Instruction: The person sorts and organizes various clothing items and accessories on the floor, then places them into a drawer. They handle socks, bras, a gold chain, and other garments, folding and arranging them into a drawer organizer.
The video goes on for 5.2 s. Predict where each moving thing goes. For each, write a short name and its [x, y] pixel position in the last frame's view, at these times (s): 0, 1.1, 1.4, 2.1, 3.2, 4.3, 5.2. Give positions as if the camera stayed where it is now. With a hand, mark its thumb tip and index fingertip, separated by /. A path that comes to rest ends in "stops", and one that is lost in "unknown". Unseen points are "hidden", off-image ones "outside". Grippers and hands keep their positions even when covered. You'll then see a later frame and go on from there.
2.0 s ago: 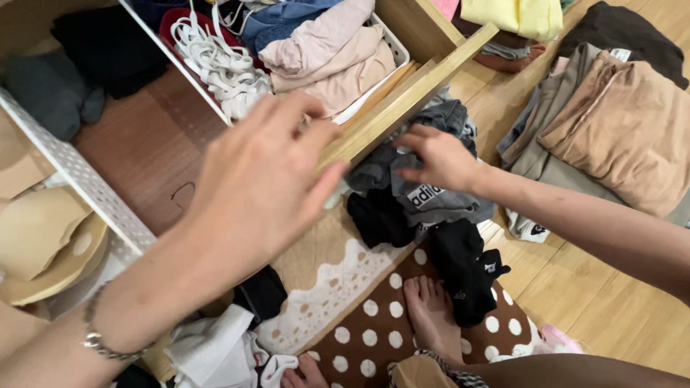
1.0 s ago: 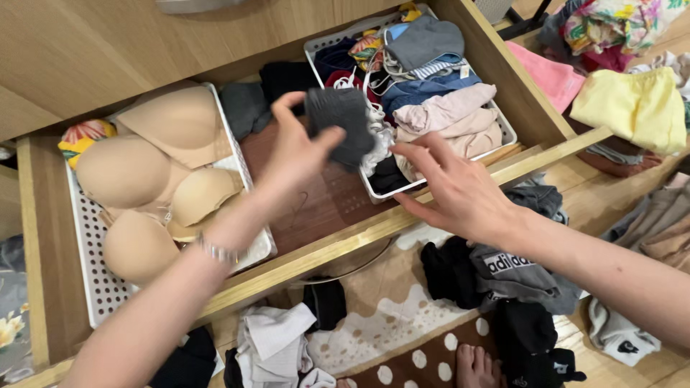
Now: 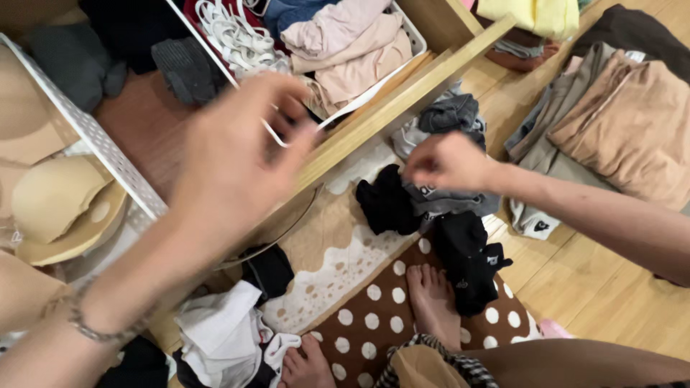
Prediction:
black folded sock bundle: [388, 202] [373, 203] [384, 198] [418, 41] [126, 90] [109, 88] [109, 88]
charcoal folded socks: hidden [457, 159] [457, 159] [457, 159] [457, 159] [216, 120] [212, 123]
left hand: [311, 129]/[304, 102] [350, 188]/[351, 173] [352, 184]/[321, 163] [369, 16]/[405, 12] [131, 103]/[98, 80] [194, 119]/[162, 95] [338, 118]/[333, 115]
right hand: [419, 180]/[411, 174] [378, 194]/[378, 183] [412, 183]/[396, 178] [376, 155]/[379, 92] [508, 40]/[504, 40] [319, 135]/[290, 92] [459, 110]/[467, 111]

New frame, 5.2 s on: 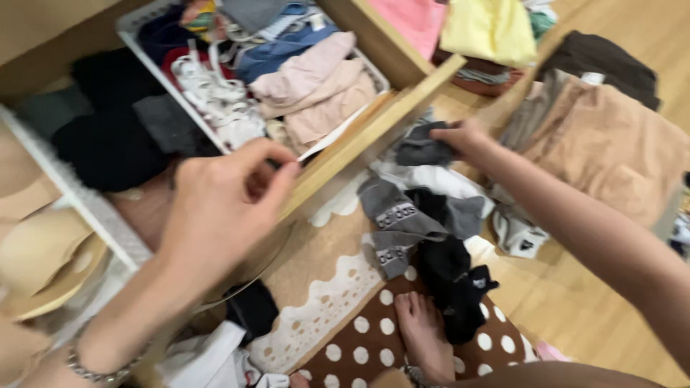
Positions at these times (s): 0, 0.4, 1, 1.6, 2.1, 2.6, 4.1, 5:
gray ribbed folded socks: [426, 145] [283, 180] [166, 199] [124, 191] stops
light gray rolled socks: hidden hidden [429, 145] [434, 136] [186, 131] [225, 205] hidden hidden
light gray ankle socks: hidden hidden [386, 124] [386, 124] [386, 124] [386, 124] [453, 23] [266, 184]
left hand: [295, 167]/[293, 163] [276, 176]/[250, 127] [140, 207]/[127, 184] [229, 175]/[225, 169] [183, 129]/[177, 78] [224, 208]/[225, 187] [307, 161]/[282, 95] [232, 206]/[233, 201]
right hand: [433, 133]/[441, 133] [291, 164]/[277, 121] [471, 70]/[481, 55] [438, 136]/[450, 137] [253, 171]/[218, 133] [414, 54]/[410, 54] [480, 64]/[500, 36] [299, 191]/[294, 154]

